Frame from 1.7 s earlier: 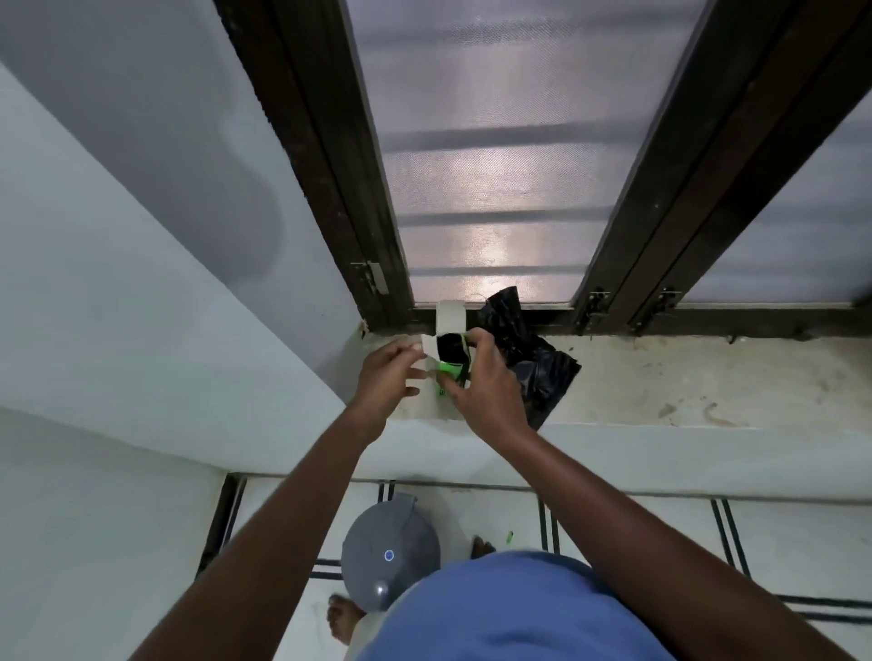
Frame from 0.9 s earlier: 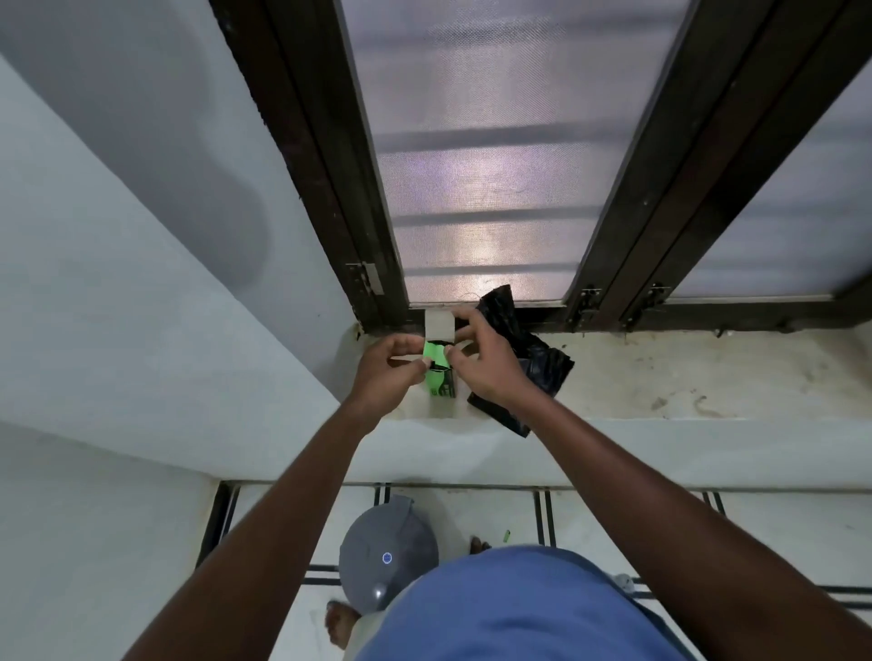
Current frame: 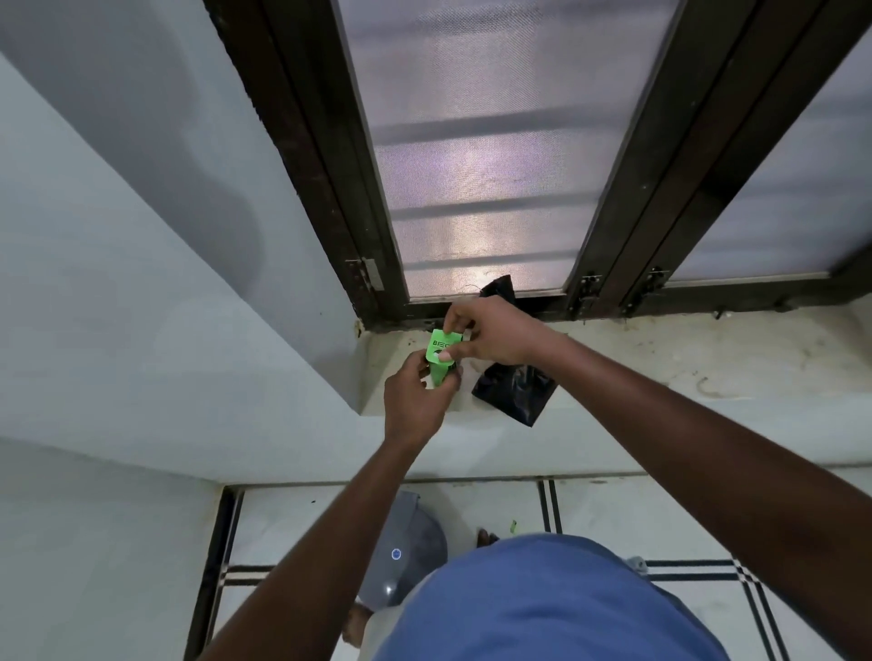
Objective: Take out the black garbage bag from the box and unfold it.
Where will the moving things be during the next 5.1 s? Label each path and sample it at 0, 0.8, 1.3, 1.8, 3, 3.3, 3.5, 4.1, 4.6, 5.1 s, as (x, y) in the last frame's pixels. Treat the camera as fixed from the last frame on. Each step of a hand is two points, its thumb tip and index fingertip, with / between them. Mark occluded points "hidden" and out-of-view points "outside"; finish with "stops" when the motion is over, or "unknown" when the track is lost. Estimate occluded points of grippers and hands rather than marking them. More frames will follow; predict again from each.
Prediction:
green and black cardboard box: (441, 356) (439, 355) (439, 355) (440, 353) (395, 362) stops
black garbage bag: (515, 375) (515, 375) (515, 375) (515, 375) (535, 344) (535, 379) (530, 447) outside hidden hidden
left hand: (458, 369)/(440, 354) (454, 369)/(415, 343) (457, 367)/(422, 342) (461, 363)/(433, 332) (445, 395)/(448, 393) (479, 389)/(476, 387) (478, 373)/(479, 383) (386, 443)/(395, 437) (283, 553)/(291, 552) (221, 657)/(267, 607)
right hand: (442, 357)/(447, 332) (441, 359)/(450, 335) (439, 365)/(442, 329) (445, 360)/(442, 334) (480, 398)/(500, 365) (517, 407)/(503, 391) (487, 381)/(490, 393) (423, 385)/(439, 382) (308, 618)/(291, 613) outside

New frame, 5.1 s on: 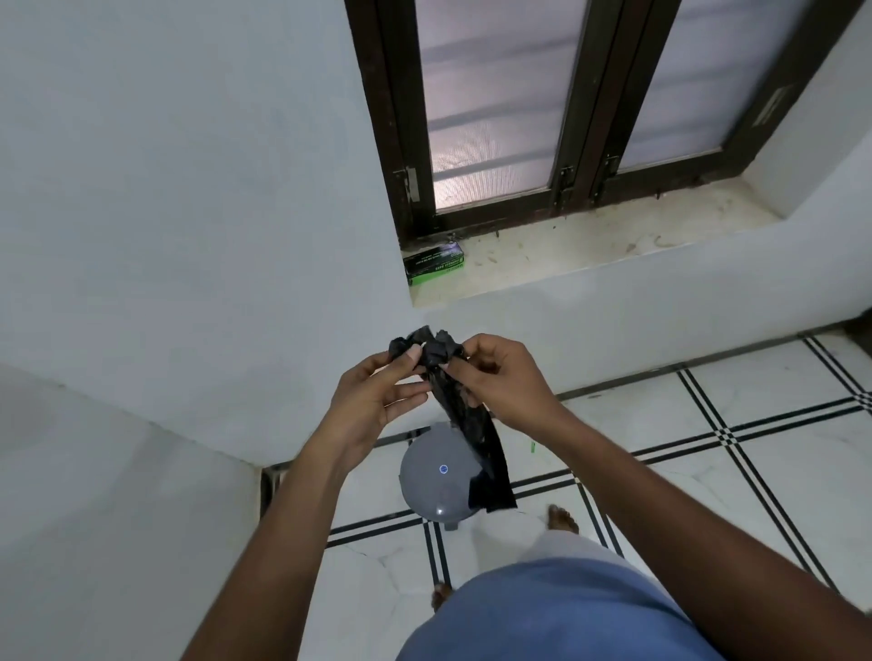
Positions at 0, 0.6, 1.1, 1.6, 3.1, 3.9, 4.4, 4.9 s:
black garbage bag: (461, 402) (484, 366) (515, 353) (502, 341) (510, 334) (561, 294) (595, 324) (543, 334)
left hand: (414, 348)/(417, 355) (465, 344)/(454, 330) (476, 322)/(470, 339) (434, 275)/(452, 276) (479, 335)/(481, 336) (486, 339)/(492, 346) (464, 362)/(479, 342) (415, 335)/(427, 343)
right hand: (446, 359)/(459, 373) (479, 339)/(481, 348) (515, 325)/(514, 341) (502, 394)/(504, 388) (513, 307)/(515, 336) (524, 290)/(538, 328) (494, 335)/(495, 332) (516, 309)/(519, 320)

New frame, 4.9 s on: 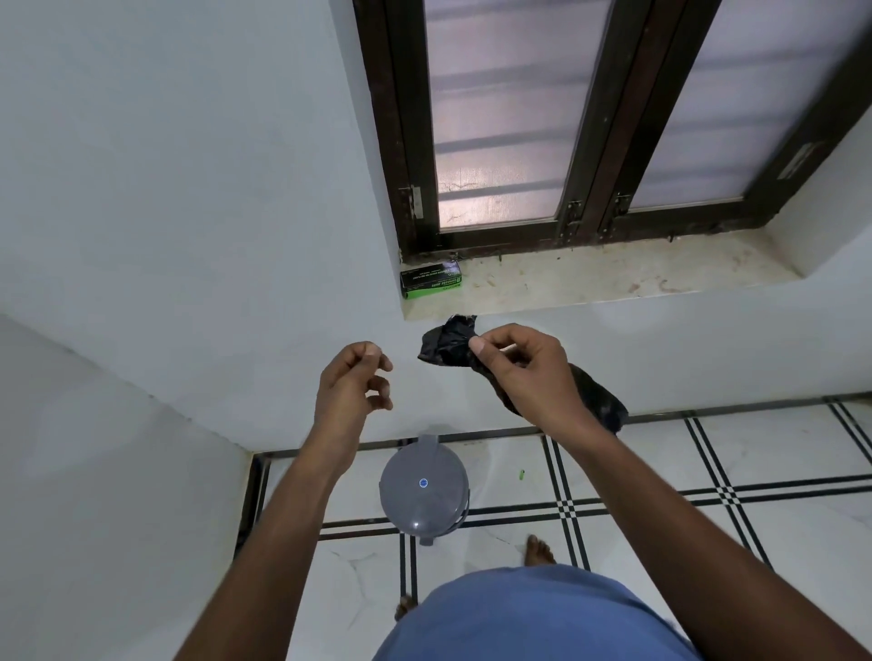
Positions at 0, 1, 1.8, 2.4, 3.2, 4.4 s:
black garbage bag: (493, 371) (472, 375) (425, 373) (438, 393) (439, 360) (458, 362)
left hand: (375, 354)/(384, 362) (453, 362)/(437, 359) (335, 358)/(350, 360) (401, 332)/(382, 352) (354, 343)/(346, 355) (454, 385)/(457, 389)
right hand: (476, 341)/(478, 352) (446, 355)/(452, 377) (500, 351)/(501, 357) (447, 348)/(441, 370) (494, 343)/(478, 360) (491, 332)/(484, 358)

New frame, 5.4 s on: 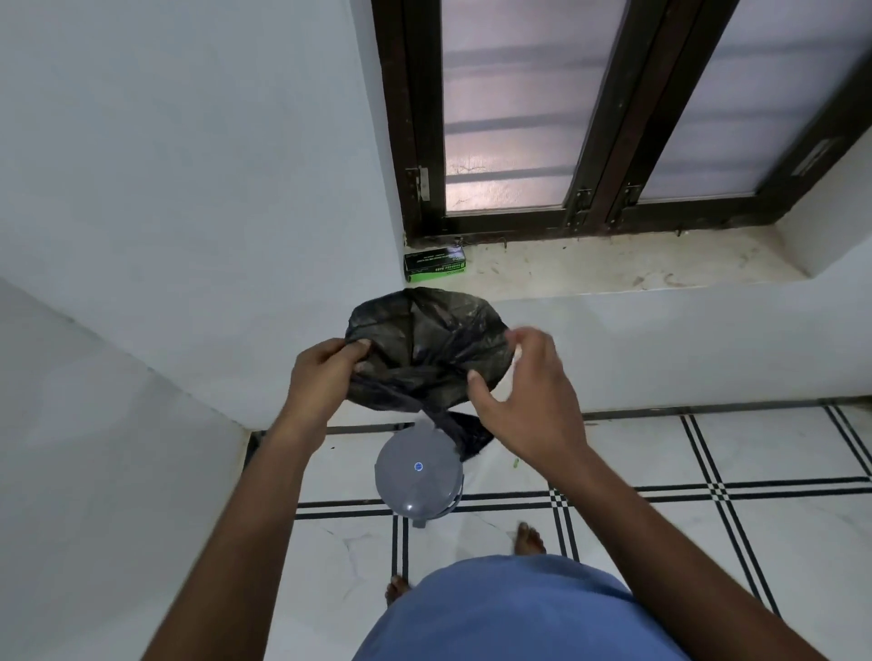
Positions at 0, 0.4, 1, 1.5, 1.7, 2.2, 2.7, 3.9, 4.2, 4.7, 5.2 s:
black garbage bag: (428, 354) (423, 342) (457, 386) (429, 393) (443, 397) (436, 397) (422, 403) (428, 447) (419, 361) (445, 370) (473, 443)
left hand: (364, 342)/(373, 354) (401, 353)/(422, 365) (355, 379)/(353, 378) (357, 327)/(383, 327) (379, 355)/(382, 367) (342, 422)/(315, 378) (358, 377)/(351, 397) (337, 450)/(331, 463) (311, 345)/(299, 298) (352, 381)/(364, 388) (408, 451)/(391, 430)
right hand: (470, 376)/(506, 340) (419, 371)/(440, 273) (474, 323)/(473, 351) (490, 350)/(523, 356) (511, 331)/(499, 341) (494, 340)/(484, 334) (473, 392)/(476, 388) (500, 420)/(513, 431) (515, 300)/(512, 274) (513, 373)/(511, 371) (495, 373)/(481, 388)

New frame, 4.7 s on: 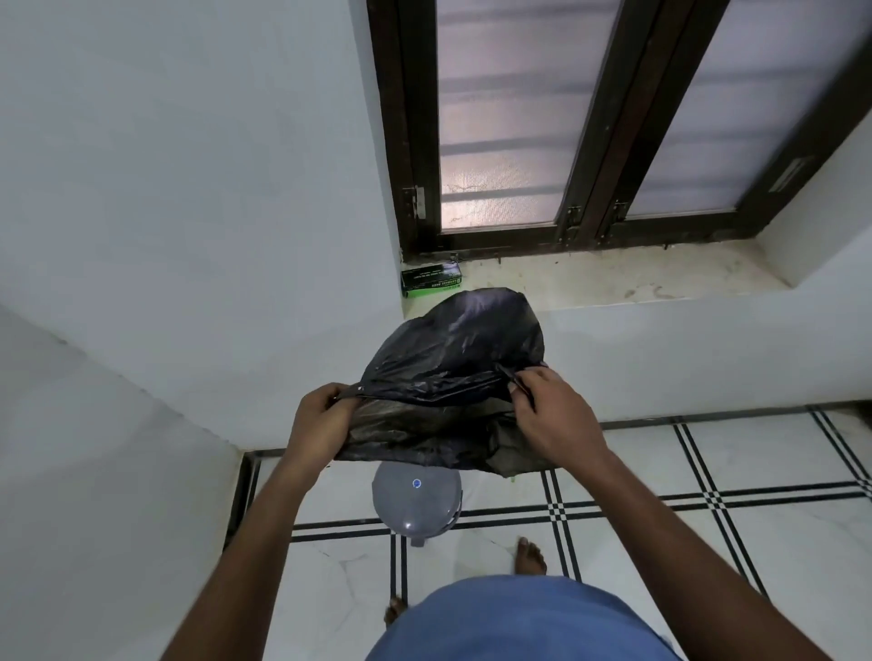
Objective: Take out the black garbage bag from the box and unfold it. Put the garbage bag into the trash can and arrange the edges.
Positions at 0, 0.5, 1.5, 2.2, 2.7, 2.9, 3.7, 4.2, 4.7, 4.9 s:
black garbage bag: (447, 384) (478, 457) (509, 451) (536, 450) (488, 473) (480, 476) (419, 502) (402, 485) (399, 469) (412, 473)
left hand: (355, 398)/(368, 404) (414, 466)/(395, 446) (408, 413)/(424, 411) (444, 394)/(455, 393) (431, 423)/(441, 423) (423, 460)/(435, 457) (362, 482)/(375, 480) (373, 468)/(378, 469) (381, 461)/(385, 462) (395, 464)/(400, 471)
right hand: (514, 386)/(511, 384) (498, 387)/(485, 401) (599, 355)/(589, 369) (621, 380)/(613, 393) (529, 409)/(519, 438) (520, 424)/(515, 456) (448, 440)/(456, 458) (428, 448)/(432, 461) (419, 443)/(413, 459) (427, 453)/(428, 458)

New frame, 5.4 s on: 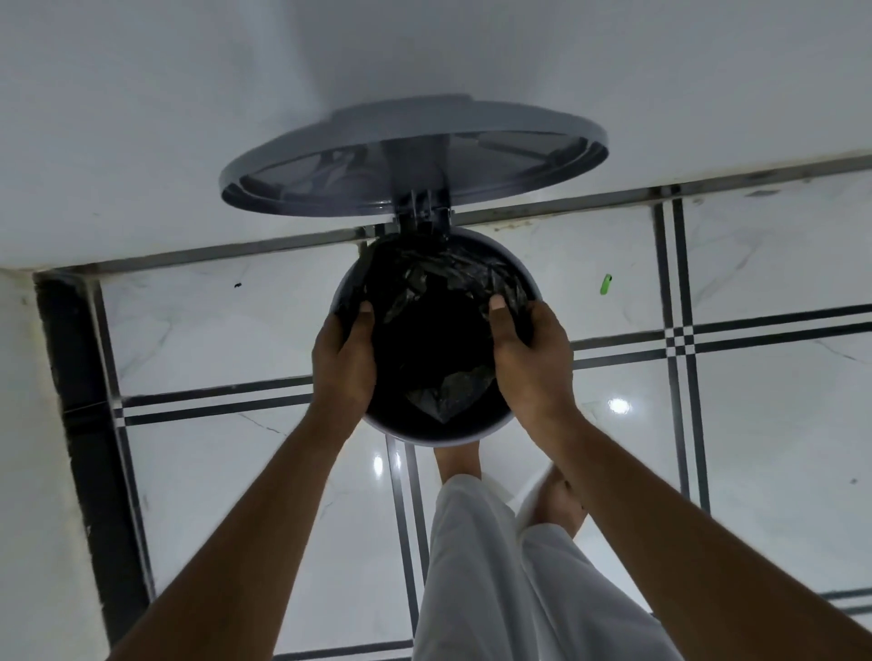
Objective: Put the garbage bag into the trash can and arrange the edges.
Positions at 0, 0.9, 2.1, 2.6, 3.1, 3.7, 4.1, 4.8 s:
black garbage bag: (432, 330) (445, 426) (425, 296) (426, 290) (436, 318) (440, 329) stops
left hand: (368, 300)/(372, 294) (336, 444)/(347, 437) (316, 242)/(347, 251) (333, 233)/(346, 236) (328, 325)/(343, 341) (367, 426)/(380, 419) (396, 449)/(388, 449) (348, 420)/(356, 414)
right hand: (500, 298)/(498, 316) (569, 370)/(549, 382) (559, 192)/(522, 221) (530, 201)/(522, 227) (544, 277)/(544, 320) (540, 386)/(538, 399) (526, 422)/(525, 421) (550, 394)/(543, 378)

